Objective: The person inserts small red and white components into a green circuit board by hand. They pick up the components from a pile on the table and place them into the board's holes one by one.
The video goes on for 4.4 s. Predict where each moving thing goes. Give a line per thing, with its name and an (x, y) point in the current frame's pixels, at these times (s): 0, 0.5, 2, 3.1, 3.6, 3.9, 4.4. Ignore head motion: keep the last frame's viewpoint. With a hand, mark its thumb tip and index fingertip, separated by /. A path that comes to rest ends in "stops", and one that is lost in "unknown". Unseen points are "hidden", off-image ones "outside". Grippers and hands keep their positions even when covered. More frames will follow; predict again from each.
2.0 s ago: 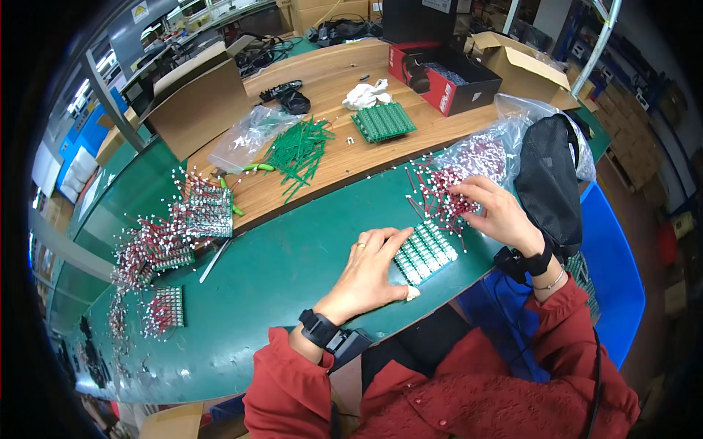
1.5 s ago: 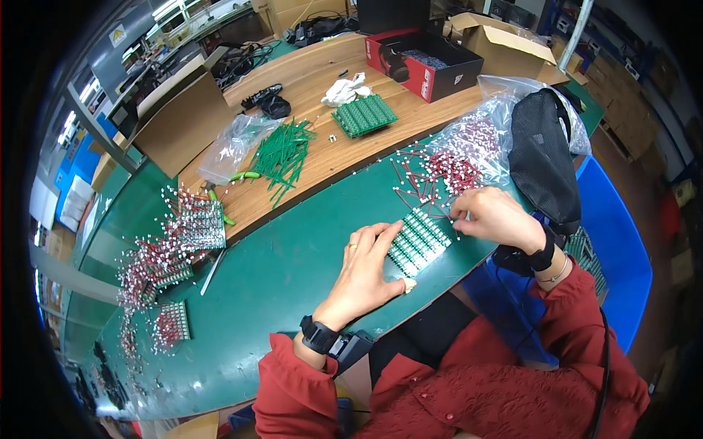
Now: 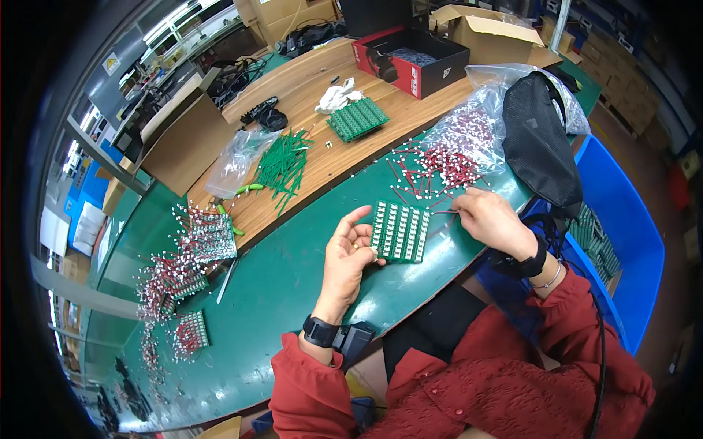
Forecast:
red wire with white connectors: (444, 212) (435, 252) (435, 233) (412, 242) (409, 241) (410, 240) (434, 218)
left hand: (375, 249)/(364, 205) (362, 241)/(360, 208) (367, 232)/(365, 211) (397, 269)/(394, 262) (264, 219)/(261, 222) (247, 213)/(245, 213) (356, 235)/(350, 220)
right hand: (465, 209)/(458, 206) (455, 248)/(447, 244) (440, 240)/(438, 241) (417, 248)/(414, 243) (416, 255)/(416, 250) (416, 256)/(417, 252) (431, 231)/(431, 229)

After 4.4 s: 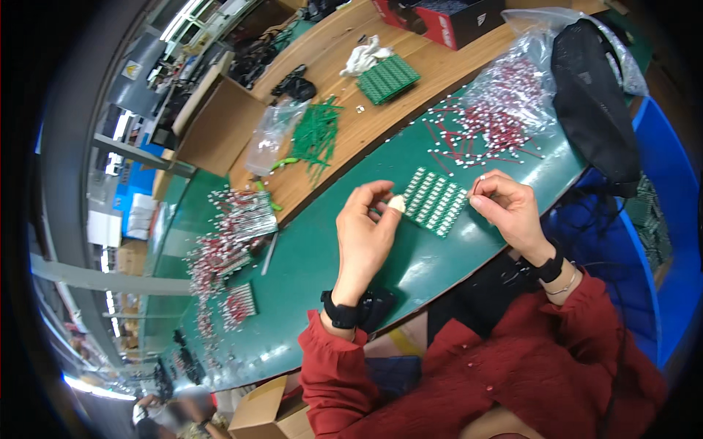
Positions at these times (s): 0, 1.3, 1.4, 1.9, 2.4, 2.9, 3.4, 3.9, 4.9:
green circuit board with white sockets: (434, 202) (434, 202) (434, 202) (438, 198) (443, 205) (448, 211) (449, 215) (453, 225) (427, 203)
red wire with white connectors: (476, 187) (432, 209) (433, 205) (426, 185) (436, 198) (421, 208) (418, 221) (416, 219) (403, 213)
left hand: (393, 204)/(387, 188) (445, 212)/(447, 207) (439, 209)/(440, 203) (402, 194)/(403, 186) (416, 200)/(422, 202) (429, 205)/(434, 207) (434, 208)/(438, 211) (438, 211)/(440, 212) (397, 210)/(402, 221)
right hand: (472, 201)/(472, 199) (452, 204)/(449, 200) (450, 201)/(448, 197) (440, 183)/(440, 181) (450, 190)/(448, 187) (438, 198)/(438, 192) (440, 202)/(441, 199) (441, 206)/(441, 200) (495, 183)/(489, 174)

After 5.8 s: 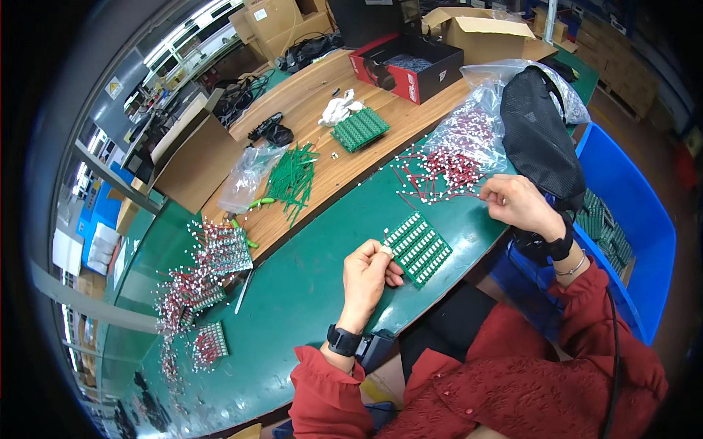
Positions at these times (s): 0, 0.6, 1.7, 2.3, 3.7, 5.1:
green circuit board with white sockets: (417, 249) (430, 252) (428, 244) (427, 242) (427, 239) (423, 234)
red wire with white connectors: (470, 196) (431, 218) (439, 220) (441, 225) (442, 239) (432, 245)
left hand: (385, 247)/(390, 259) (406, 254)/(409, 263) (414, 252)/(413, 259) stops
right hand: (493, 203)/(487, 197) (425, 234)/(423, 235) (428, 236)/(431, 238) (430, 242)/(429, 240) (426, 249)/(429, 245) (425, 249)/(426, 247)

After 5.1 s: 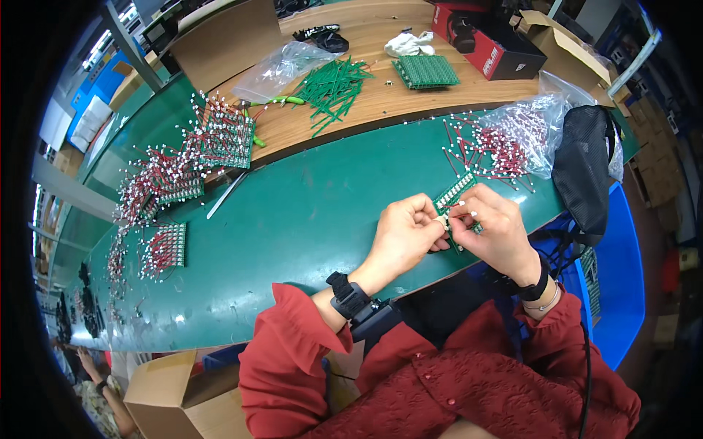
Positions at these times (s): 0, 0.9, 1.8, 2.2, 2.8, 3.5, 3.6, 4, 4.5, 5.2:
green circuit board with white sockets: (456, 202) (421, 189) (441, 196) (442, 196) (449, 200) (452, 203) (452, 203) (453, 197) stops
red wire with white connectors: (460, 216) (432, 191) (432, 191) (432, 191) hidden hidden hidden hidden hidden hidden
red wire with white connectors: hidden hidden (473, 163) (473, 161) (465, 207) (475, 206) (477, 202) (470, 211) (464, 221) (456, 225)
left hand: (441, 221)/(439, 224) (396, 185)/(393, 195) (420, 204)/(411, 203) (419, 203)/(412, 201) (436, 214)/(429, 212) (440, 214)/(433, 213) (440, 215)/(433, 214) (442, 222)/(434, 218) stops
right hand: (454, 218)/(459, 216) (466, 199)/(458, 176) (493, 183)/(489, 180) (495, 185)/(490, 180) (457, 214)/(456, 206) (462, 212)/(462, 208) (464, 211)/(463, 208) (456, 216)/(456, 215) (455, 220)/(456, 218) (454, 225)/(452, 219)

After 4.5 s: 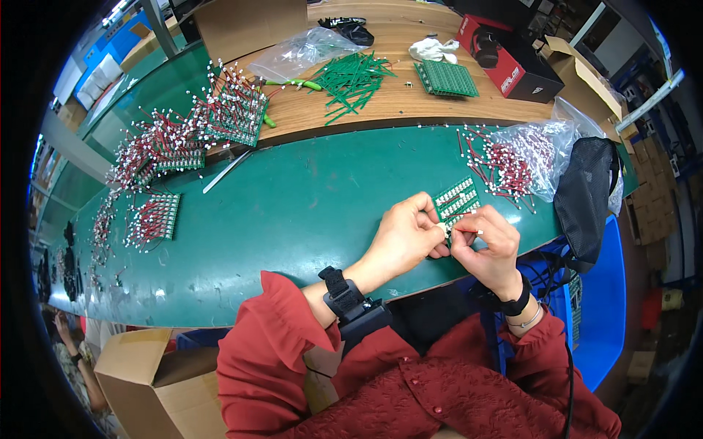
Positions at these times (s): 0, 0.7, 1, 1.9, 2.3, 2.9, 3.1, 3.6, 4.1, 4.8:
red wire with white connectors: (466, 232) (457, 234) (440, 237) hidden hidden hidden hidden hidden hidden hidden
red wire with white connectors: hidden hidden hidden (520, 207) (508, 208) (513, 205) (512, 201) (506, 210) (474, 231) (475, 233)
right hand: (456, 230)/(459, 227) (455, 235)/(454, 228) (439, 247)/(450, 242) (517, 213)/(518, 210) (519, 218)/(517, 221) (511, 209)/(508, 207) (504, 210)/(504, 209) (497, 216)/(501, 216) (464, 235)/(468, 233) (460, 236)/(466, 236)

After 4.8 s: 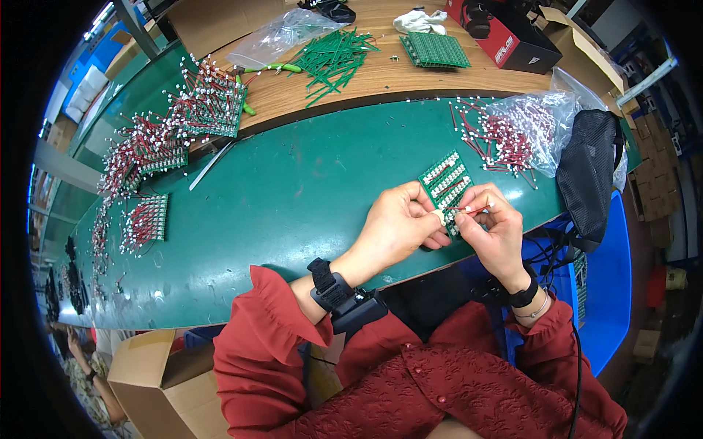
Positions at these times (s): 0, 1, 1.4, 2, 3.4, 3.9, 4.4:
red wire with white connectors: (472, 212) (468, 215) (463, 224) stops
red wire with white connectors: hidden hidden hidden hidden (534, 183) (530, 189) (505, 196)
right hand: (457, 215)/(463, 216) (459, 221)/(459, 215) (465, 225)/(464, 219) (462, 224)/(463, 219) (538, 188)/(536, 180) (521, 201)/(523, 197) (499, 202)/(499, 195)

